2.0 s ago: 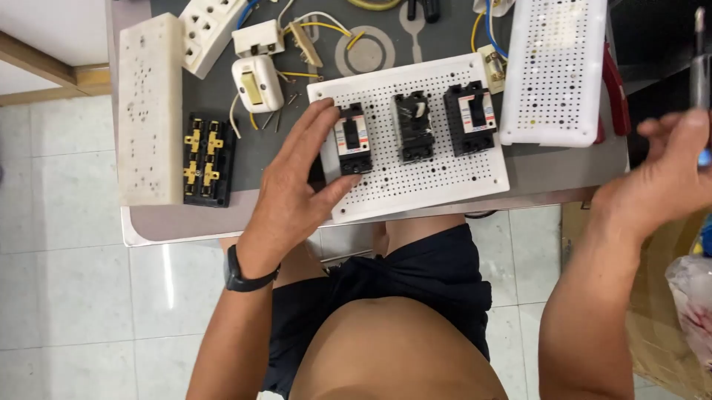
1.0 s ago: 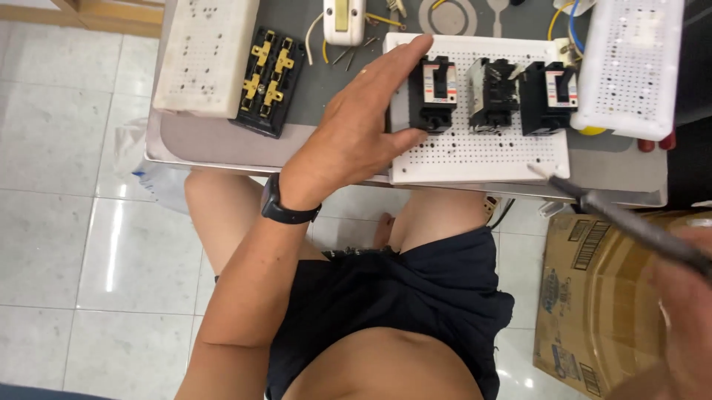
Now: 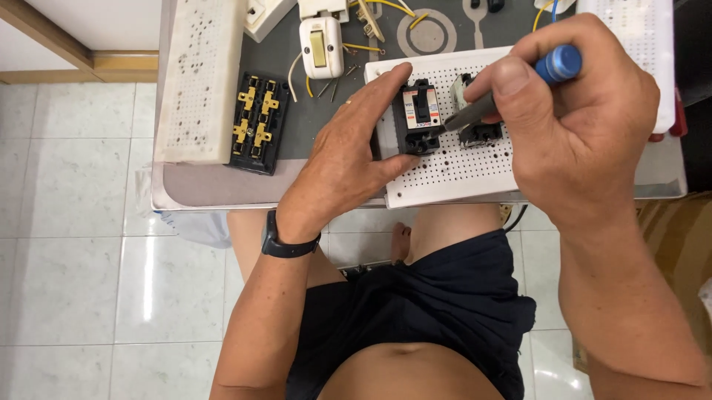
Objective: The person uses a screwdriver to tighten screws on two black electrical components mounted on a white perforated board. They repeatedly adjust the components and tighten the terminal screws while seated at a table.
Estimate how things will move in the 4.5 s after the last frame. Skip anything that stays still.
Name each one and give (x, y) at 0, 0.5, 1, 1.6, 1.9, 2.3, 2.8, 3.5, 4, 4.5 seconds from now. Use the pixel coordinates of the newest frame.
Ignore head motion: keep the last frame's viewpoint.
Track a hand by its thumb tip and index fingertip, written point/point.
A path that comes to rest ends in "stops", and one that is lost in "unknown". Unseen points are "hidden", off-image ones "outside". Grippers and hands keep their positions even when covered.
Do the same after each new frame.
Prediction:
black screwdriver with blue cap: (495, 98) (477, 108) (455, 112) (452, 115) (460, 104) (449, 109) hidden hidden (431, 118) (432, 110)
left hand: (414, 162)/(405, 66) (416, 162)/(406, 70) (415, 163)/(411, 68) (416, 164)/(406, 67) (418, 161)/(403, 68) (415, 163)/(404, 68) (419, 161)/(406, 66) (409, 153)/(421, 97) (415, 166)/(408, 77) (414, 165)/(408, 77)
right hand: (504, 51)/(508, 72) (463, 84)/(479, 52) (448, 65)/(414, 64) (439, 74)/(435, 71) (438, 66)/(435, 77) (439, 66)/(430, 68) (435, 75)/(402, 56) outside/(398, 45) (423, 55)/(427, 36) (446, 72)/(404, 48)

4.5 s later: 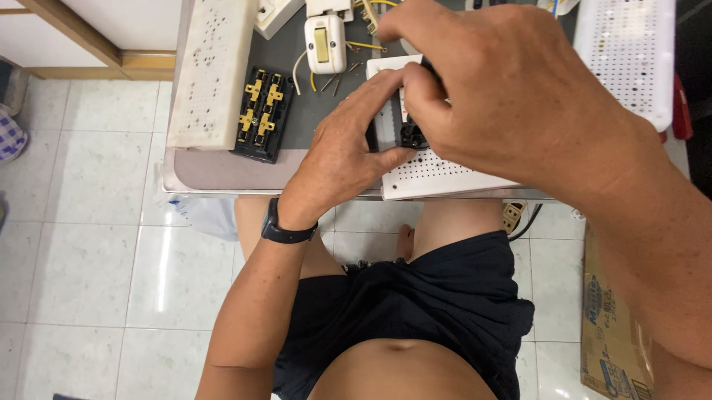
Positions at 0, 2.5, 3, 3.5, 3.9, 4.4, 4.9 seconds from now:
black screwdriver with blue cap: (423, 98) (436, 73) (439, 86) (439, 84) (442, 88) (438, 91) (435, 95)
right hand: (436, 61)/(396, 38) (438, 66)/(394, 24) (426, 65)/(425, 54) (449, 73)/(400, 45) (454, 77)/(407, 54) unknown

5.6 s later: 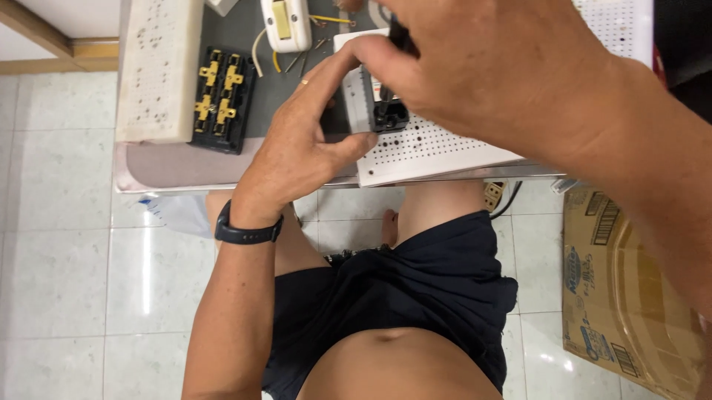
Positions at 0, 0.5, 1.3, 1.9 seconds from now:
left hand: (366, 142)/(361, 42) (376, 140)/(368, 40) (376, 120)/(349, 116) (384, 120)/(381, 79)
right hand: (378, 24)/(415, 57) (397, 33)/outside outside (431, 7)/(436, 19)

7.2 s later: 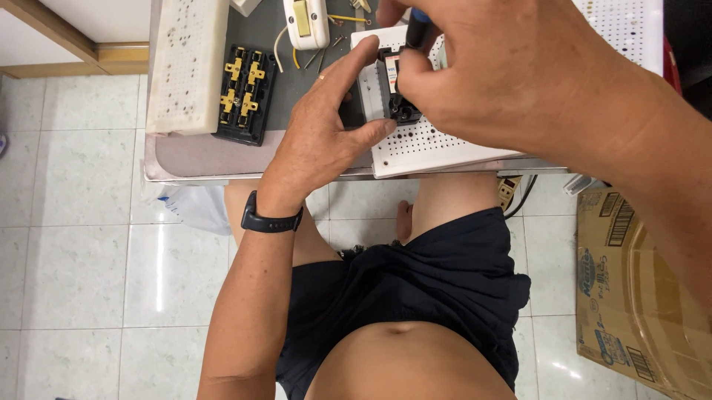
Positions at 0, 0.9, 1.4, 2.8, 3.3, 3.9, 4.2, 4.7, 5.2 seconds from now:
black screwdriver with blue cap: (413, 47) (423, 52) (448, 53) (433, 82) (432, 84) (432, 95) (432, 90) (425, 81) (433, 89)
right hand: (422, 54)/(397, 24) (439, 32)/(433, 32) (455, 18)/(502, 38) (430, 66)/(386, 45) (429, 69)/(389, 50) (429, 84)/(372, 55) (439, 82)/(381, 53) (433, 78)/(372, 34) (405, 80)/(462, 74)

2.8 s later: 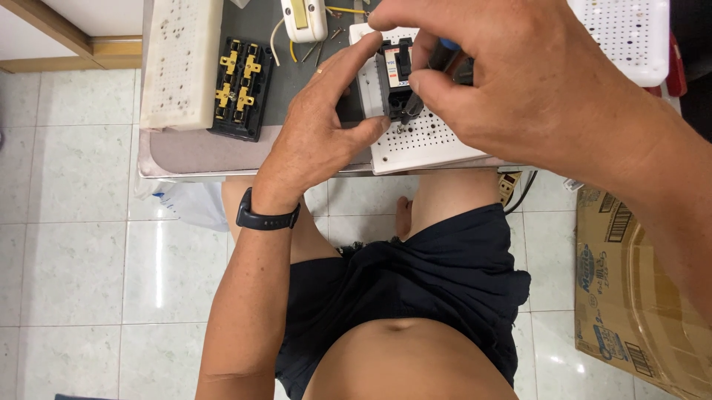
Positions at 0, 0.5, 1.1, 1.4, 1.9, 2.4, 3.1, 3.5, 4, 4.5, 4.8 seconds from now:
black screwdriver with blue cap: (431, 73) (430, 76) (430, 87) (430, 82) (422, 73) (431, 81) (431, 81) (434, 90) (438, 91) (433, 91) (430, 92)
right hand: (428, 57)/(382, 35) (426, 60)/(385, 41) (427, 76)/(368, 45) (437, 74)/(377, 43) (431, 70)/(367, 23) (402, 72)/(461, 65) (436, 91)/(431, 50) (435, 92)/(474, 69) (448, 113)/(425, 49) (401, 85)/(492, 68) (413, 101)/(447, 78)

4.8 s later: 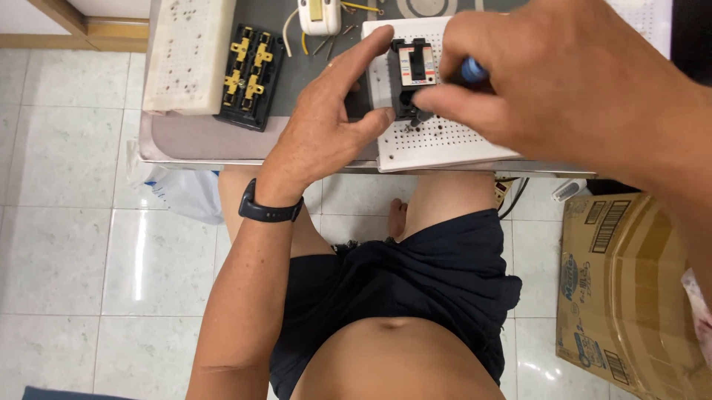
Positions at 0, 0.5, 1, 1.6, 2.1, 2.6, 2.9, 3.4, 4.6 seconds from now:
black screwdriver with blue cap: (447, 91) (495, 68) (497, 58) (464, 35) (475, 17) (478, 30) (480, 72) (529, 131) (499, 64)
left hand: (381, 117)/(389, 30) (387, 118)/(391, 31) (388, 116)/(393, 31) (421, 119)/(397, 16) (423, 122)/(399, 18) (415, 123)/(401, 17) (413, 121)/(397, 21) (409, 127)/(399, 32) (413, 123)/(401, 32)
right hand: (430, 99)/(466, 79) (471, 20)/(506, 58) (465, 16)/(502, 55) outside/(435, 11) outside (433, 1)/outside (454, 70)/(460, 62) (550, 102)/(582, 116) (470, 83)/(474, 45)

